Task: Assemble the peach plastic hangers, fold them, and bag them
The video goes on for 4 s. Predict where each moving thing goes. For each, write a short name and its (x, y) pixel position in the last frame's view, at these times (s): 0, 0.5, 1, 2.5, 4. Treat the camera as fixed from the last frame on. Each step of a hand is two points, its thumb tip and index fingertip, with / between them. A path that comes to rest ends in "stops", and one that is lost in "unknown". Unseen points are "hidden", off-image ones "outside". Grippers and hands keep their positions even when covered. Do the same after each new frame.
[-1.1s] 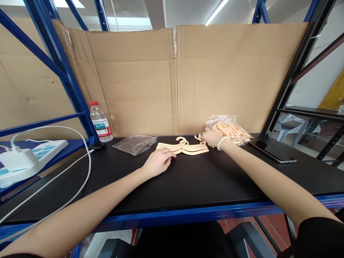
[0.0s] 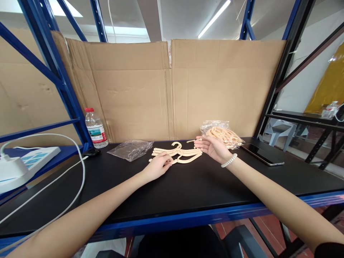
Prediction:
peach plastic hanger: (176, 160) (174, 153) (168, 152) (171, 156) (178, 168)
small peach hooked hanger extension: (194, 141) (197, 135) (205, 143) (204, 149) (220, 165)
left hand: (171, 162)/(173, 164) (168, 160)/(170, 158) (168, 157)/(170, 156) (172, 157)/(169, 163) (155, 148)/(155, 144)
right hand: (201, 136)/(197, 138) (196, 147)/(198, 145) (197, 154)/(199, 154) (196, 160)/(201, 158) (216, 158)/(216, 160)

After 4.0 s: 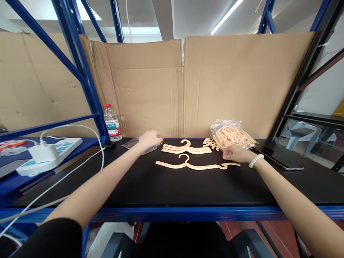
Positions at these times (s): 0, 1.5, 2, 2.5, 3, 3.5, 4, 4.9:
small peach hooked hanger extension: (228, 165) (224, 158) (221, 158) hidden hidden hidden (223, 158) (223, 158)
left hand: (164, 143)/(164, 140) (167, 163)/(167, 166) (166, 163)/(166, 165) (168, 164)/(168, 166) (167, 164)/(168, 167) (153, 141)/(150, 142) (155, 144)/(154, 142) (178, 148)/(178, 150)
right hand: (225, 157)/(225, 159) (222, 161)/(220, 160) (220, 160)/(217, 159) (217, 161)/(214, 162) (216, 161)/(214, 162) (215, 161)/(213, 163) (237, 127)/(236, 130) (207, 144)/(209, 141)

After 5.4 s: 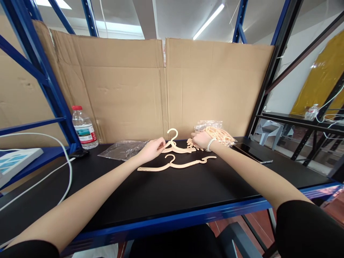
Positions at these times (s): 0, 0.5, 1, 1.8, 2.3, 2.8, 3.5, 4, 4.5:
peach plastic hanger: (171, 144) (164, 143) (163, 148) (166, 152) (166, 154) (165, 153) (168, 155) stops
small peach hooked hanger extension: hidden hidden hidden (199, 143) (200, 137) (206, 144) (204, 150) stops
left hand: (165, 146)/(164, 147) (162, 152)/(159, 150) (161, 158)/(158, 156) (164, 161)/(162, 163) (164, 162)/(163, 164) (163, 161)/(162, 162) (164, 162)/(164, 163) stops
right hand: (196, 143)/(196, 144) (201, 147)/(197, 147) (203, 144)/(201, 145) (201, 140)/(197, 142) (197, 150)/(199, 148) (199, 154)/(200, 153) (199, 157)/(202, 159) (199, 158)/(202, 160) (197, 161)/(201, 161)

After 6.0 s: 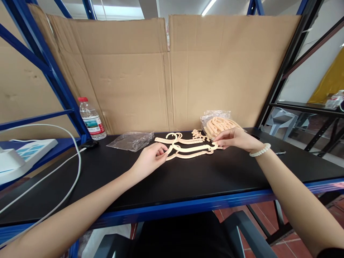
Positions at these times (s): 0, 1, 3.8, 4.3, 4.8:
peach plastic hanger: (173, 146) (177, 153) stops
small peach hooked hanger extension: (217, 145) (214, 151) stops
left hand: (167, 154)/(167, 153) (166, 160)/(170, 158) (159, 152)/(162, 150) (160, 152)/(163, 152) (158, 148)/(163, 146)
right hand: (217, 144)/(214, 143) (209, 158)/(206, 151) unknown

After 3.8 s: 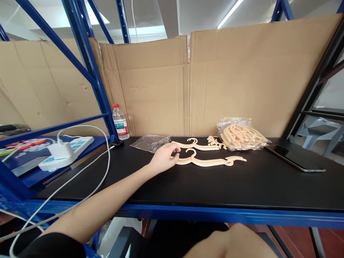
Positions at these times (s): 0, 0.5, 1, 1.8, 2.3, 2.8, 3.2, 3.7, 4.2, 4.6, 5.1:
peach plastic hanger: (193, 146) (193, 146) (193, 146) (194, 145) (194, 135) (189, 141) (187, 143) (188, 145) (190, 147) stops
small peach hooked hanger extension: hidden hidden hidden hidden (213, 122) (221, 129) (226, 142) (235, 142) (229, 145) stops
left hand: (176, 154)/(179, 153) (177, 154)/(179, 154) (175, 150)/(180, 148) (183, 146)/(184, 147) (184, 139)/(183, 140) (181, 150)/(184, 148) (180, 152)/(182, 152) (181, 153)/(182, 154) (183, 154)/(184, 155) stops

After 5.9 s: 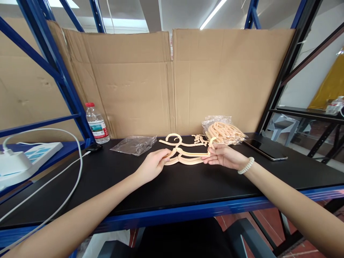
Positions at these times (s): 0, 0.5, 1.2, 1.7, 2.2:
peach plastic hanger: (176, 149) (176, 146) (173, 145) (180, 159) (180, 158)
small peach hooked hanger extension: (211, 143) (214, 140) (218, 145) (222, 160) (221, 159)
left hand: (168, 157)/(169, 162) (169, 157)/(170, 161) (165, 159)/(168, 156) (167, 168)/(169, 168) (168, 168)/(172, 163)
right hand: (206, 151)/(212, 153) (206, 148)/(212, 149) (222, 142)/(219, 140) (222, 161)/(224, 160) (219, 150)/(214, 149)

